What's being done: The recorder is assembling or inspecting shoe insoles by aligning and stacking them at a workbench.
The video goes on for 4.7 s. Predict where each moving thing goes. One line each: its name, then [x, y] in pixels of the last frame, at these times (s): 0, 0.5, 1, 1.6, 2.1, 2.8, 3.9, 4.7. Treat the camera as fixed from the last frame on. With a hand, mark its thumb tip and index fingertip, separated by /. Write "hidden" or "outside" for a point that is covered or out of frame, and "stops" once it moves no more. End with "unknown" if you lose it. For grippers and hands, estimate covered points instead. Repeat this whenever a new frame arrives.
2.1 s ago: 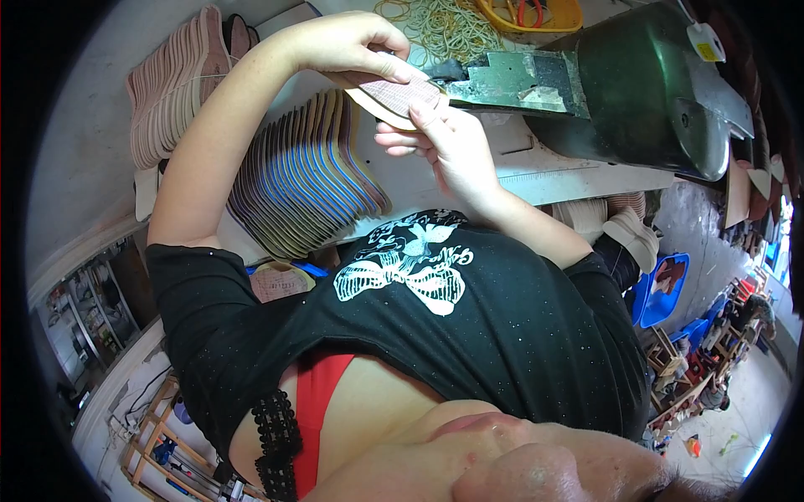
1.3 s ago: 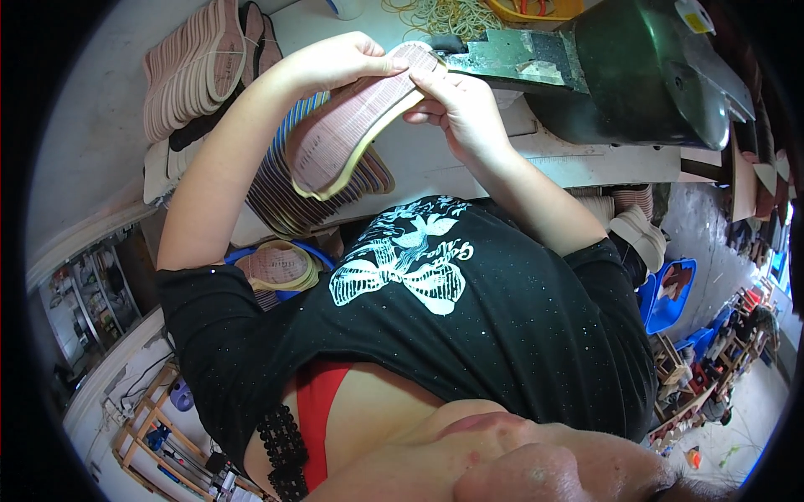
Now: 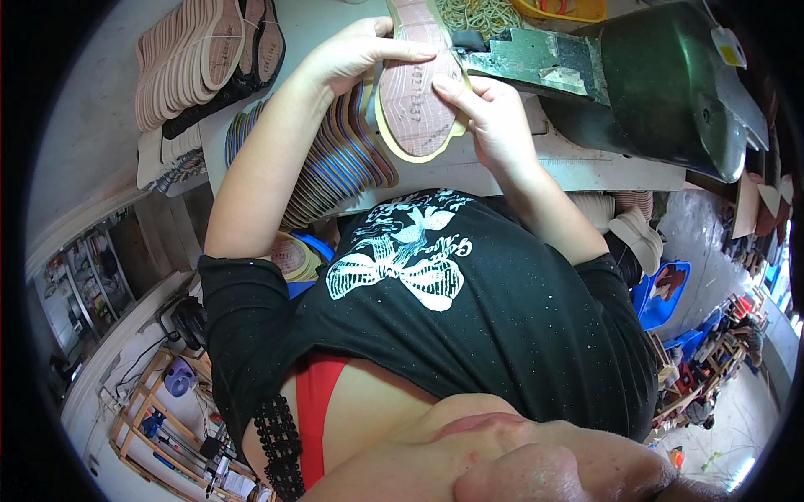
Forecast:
pink insole with gold edging: [418, 69] [421, 72] [422, 73] [414, 64] [416, 53] [370, 108] [385, 241] [421, 226]
left hand: [432, 57]/[432, 45] [422, 50]/[421, 47] [433, 41]/[443, 27] [419, 15]/outside [424, 46]/[418, 32] [329, 162]/[337, 61] [440, 262]/[431, 179] [450, 287]/[444, 150]
right hand: [441, 85]/[432, 97] [458, 135]/[450, 137] [457, 122]/[442, 115] [435, 93]/[418, 91] [442, 86]/[425, 82] [466, 134]/[456, 111] [466, 235]/[491, 227] [475, 203]/[472, 194]

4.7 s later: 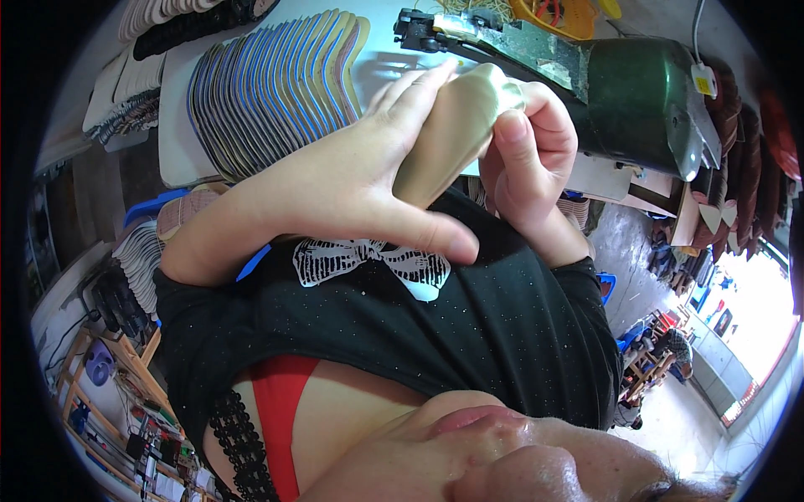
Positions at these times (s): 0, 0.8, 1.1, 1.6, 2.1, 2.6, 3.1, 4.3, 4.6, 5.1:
pink insole with gold edging: [433, 151] [463, 24] [427, 23] [426, 26] [424, 27] [425, 21] [414, 20] [367, 35] [384, 55] [398, 66]
left hand: [450, 224]/[461, 92] outside outside outside outside outside outside [325, 18]/[341, 21] [340, 87]/[315, 104] [383, 49]/outside
right hand: [510, 127]/[499, 125] [515, 76]/[493, 57] [470, 63]/[458, 46] [449, 65]/[437, 63] [450, 59]/[431, 53] [453, 43]/[427, 36] [461, 38]/[432, 37] [434, 46]/[417, 52] [422, 103]/[430, 75] [461, 131]/[471, 95]

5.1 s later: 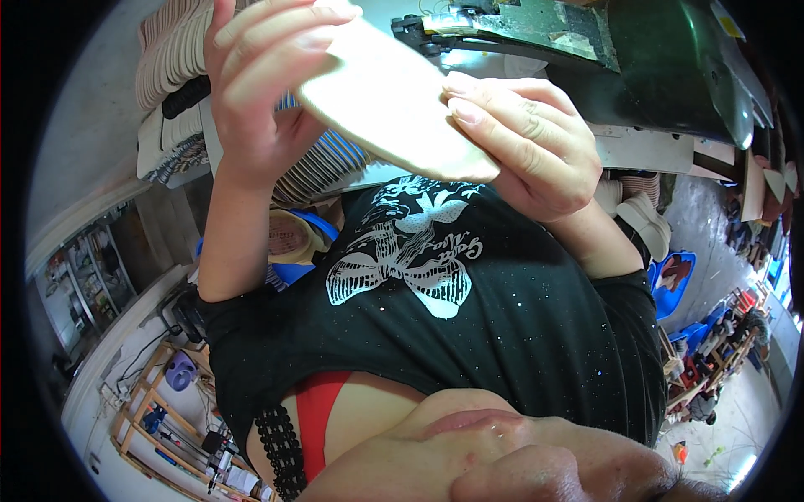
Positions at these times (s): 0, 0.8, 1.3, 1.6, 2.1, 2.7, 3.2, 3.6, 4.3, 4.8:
pink insole with gold edging: [377, 94] [400, 25] [378, 25] [369, 53] [439, 83] [455, 68] [377, 97] [384, 92] stops
pink insole with gold edging: hidden hidden hidden hidden hidden hidden hidden [376, 97] [354, 96] [403, 114]
left hand: [355, 82]/[308, 40] [415, 18]/[402, 16] [413, 13]/[393, 25] [411, 21]/[391, 47] [433, 22]/[419, 65] [418, 4]/[408, 32] [330, 69]/[327, 95] [368, 107]/[347, 75] [305, 86]/[338, 61] [391, 67]/[412, 47]
right hand: [470, 140]/[457, 104] [437, 42]/[405, 53] [455, 25]/[422, 42] [453, 27]/[431, 40] [442, 49]/[434, 56] [487, 85]/[473, 108] [462, 136]/[470, 146] [420, 124]/[427, 94] [434, 157]/[431, 143] [418, 108]/[404, 100]

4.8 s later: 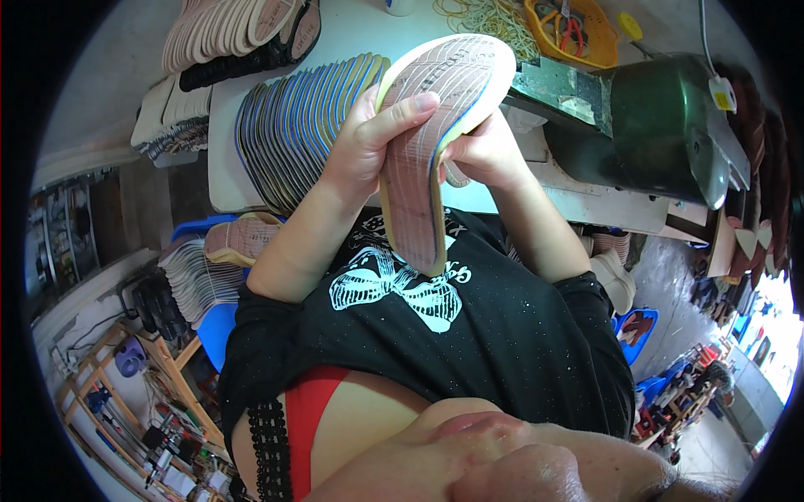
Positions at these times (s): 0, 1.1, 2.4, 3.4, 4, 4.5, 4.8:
pink insole with gold edging: [425, 144] [425, 122] [463, 86] [445, 59] [400, 77] [422, 138] [463, 130]
left hand: [426, 99]/[442, 85] [457, 105]/[447, 56] [462, 32]/[460, 29] [464, 52]/[438, 32] [455, 62]/[422, 58] [465, 61]/[444, 86] [468, 53]/[423, 85]
right hand: [437, 142]/[426, 132] [443, 141]/[433, 141] [481, 133]/[459, 144] [473, 78]/[440, 84] [483, 75]/[453, 80] [471, 92]/[458, 86] [458, 159]/[449, 144]

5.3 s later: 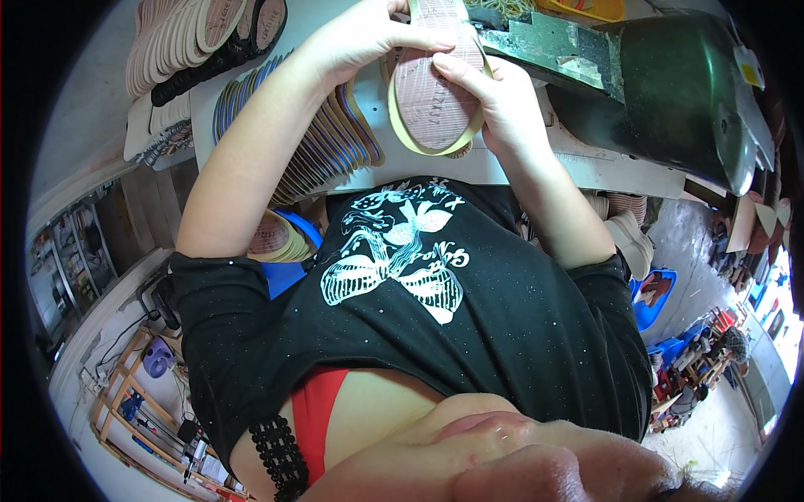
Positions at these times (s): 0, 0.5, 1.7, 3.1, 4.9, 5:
pink insole with gold edging: [437, 69] [431, 56] [374, 80] [348, 114] [410, 110] [410, 110]
left hand: [459, 38]/[468, 19] [437, 23]/outside [409, 38]/[378, 51] outside [308, 116]/[335, 105] [313, 110]/[342, 98]
right hand: [444, 68]/[440, 72] [436, 89]/[423, 92] [456, 43]/[432, 52] [408, 147]/[408, 151] [396, 155]/[407, 143] [419, 176]/[424, 159]

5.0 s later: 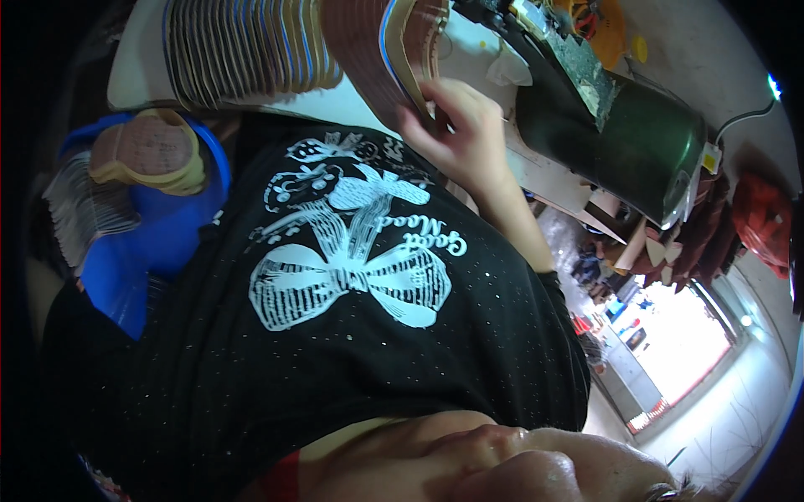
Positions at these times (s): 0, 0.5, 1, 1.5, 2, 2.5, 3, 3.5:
pink insole with gold edging: [374, 50] [424, 39] [501, 76] [502, 11] [504, 24] [504, 5] [479, 28] [498, 30]
left hand: outside outside [557, 24]/[550, 13] [537, 33]/outside [541, 42]/outside [536, 20]/outside outside outside
right hand: [410, 115]/[422, 99] [445, 125]/[460, 108] [559, 76]/[519, 11] [526, 58]/[511, 42] [507, 72]/[488, 71] [504, 52]/[497, 46] [495, 67]/[476, 72] [498, 80]/[472, 70]

